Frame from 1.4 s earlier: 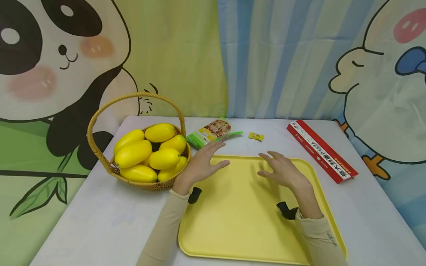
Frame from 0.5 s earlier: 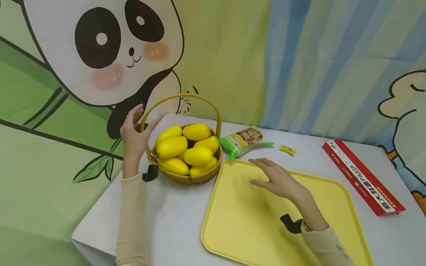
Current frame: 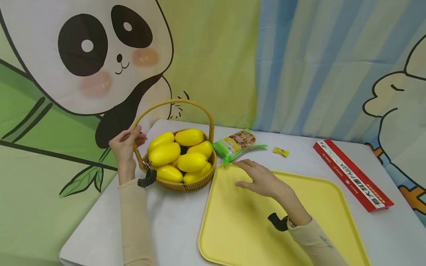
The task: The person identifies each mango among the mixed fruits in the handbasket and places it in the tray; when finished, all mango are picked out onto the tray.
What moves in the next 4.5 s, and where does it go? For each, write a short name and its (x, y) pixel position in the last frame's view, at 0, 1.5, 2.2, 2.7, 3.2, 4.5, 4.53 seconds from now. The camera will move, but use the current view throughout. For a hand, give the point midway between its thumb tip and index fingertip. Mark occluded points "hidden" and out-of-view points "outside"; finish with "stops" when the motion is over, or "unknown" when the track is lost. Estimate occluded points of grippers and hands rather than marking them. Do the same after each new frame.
yellow mango: (192, 162) (190, 161) (230, 168) (229, 173) stops
right hand: (232, 174) (186, 163) (230, 168) (228, 175) (213, 157) (183, 138) (183, 138)

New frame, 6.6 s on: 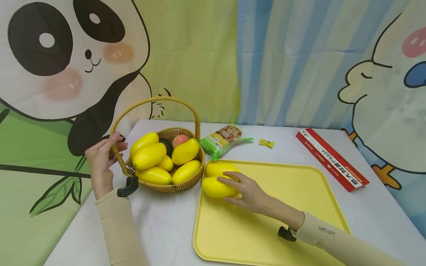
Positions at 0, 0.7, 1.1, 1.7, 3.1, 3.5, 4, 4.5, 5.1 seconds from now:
yellow mango: (185, 151) (185, 151) (185, 151) (185, 151) (183, 155) (183, 155) (181, 152) (193, 171) (212, 211)
right hand: (219, 191) (219, 196) (221, 196) (214, 187) (178, 154) (178, 156) (178, 155) (192, 174) (211, 214)

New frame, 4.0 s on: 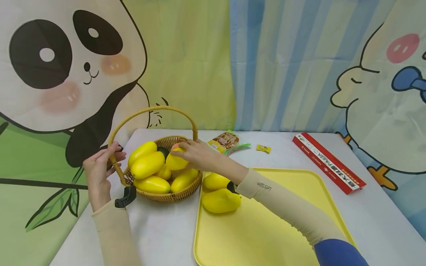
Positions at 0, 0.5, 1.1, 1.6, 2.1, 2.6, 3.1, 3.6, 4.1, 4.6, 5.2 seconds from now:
yellow mango: (180, 159) (191, 177) (212, 217) (216, 224) (218, 221) (219, 221) stops
right hand: (176, 162) (191, 180) (211, 220) (214, 227) (215, 225) (214, 224) (189, 182) (174, 176) (174, 184) (174, 185) (174, 181)

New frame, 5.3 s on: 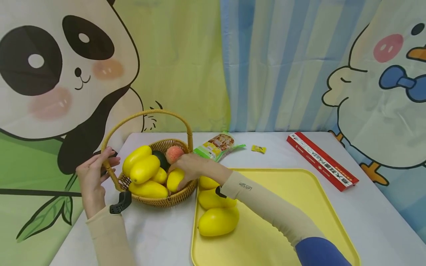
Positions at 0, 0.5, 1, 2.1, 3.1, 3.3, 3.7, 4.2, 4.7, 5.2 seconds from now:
yellow mango: (177, 179) (190, 170) (225, 171) (247, 181) (249, 176) stops
yellow mango: (145, 169) (145, 169) (145, 169) (145, 169) (145, 169) (145, 169) (181, 181) (178, 182) (177, 183) (174, 178)
right hand: (171, 182) (183, 171) (218, 171) (241, 181) (202, 169) (184, 172) (174, 180) (173, 183) (172, 183) (170, 180)

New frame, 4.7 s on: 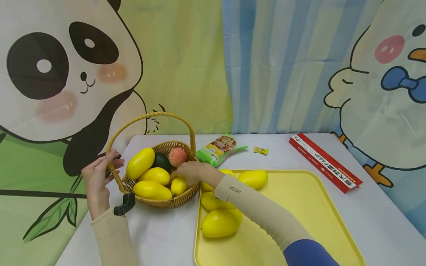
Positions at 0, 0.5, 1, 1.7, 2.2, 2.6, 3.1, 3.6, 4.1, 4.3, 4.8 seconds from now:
yellow mango: (180, 184) (177, 179) (191, 170) (234, 183) (250, 191) (250, 194) (253, 197) (254, 196) (257, 195) stops
right hand: (175, 185) (173, 181) (186, 173) (228, 185) (246, 193) (247, 197) (249, 198) (248, 198) (240, 193) (227, 189) (192, 183)

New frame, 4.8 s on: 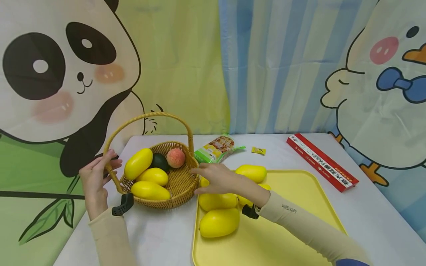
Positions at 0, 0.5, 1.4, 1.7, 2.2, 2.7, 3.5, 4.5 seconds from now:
yellow mango: (150, 191) (150, 191) (148, 191) (149, 191) (148, 191) (149, 191) (158, 178) (241, 161)
right hand: (190, 183) (159, 188) (140, 191) (140, 192) (139, 193) (140, 192) (155, 179) (237, 163)

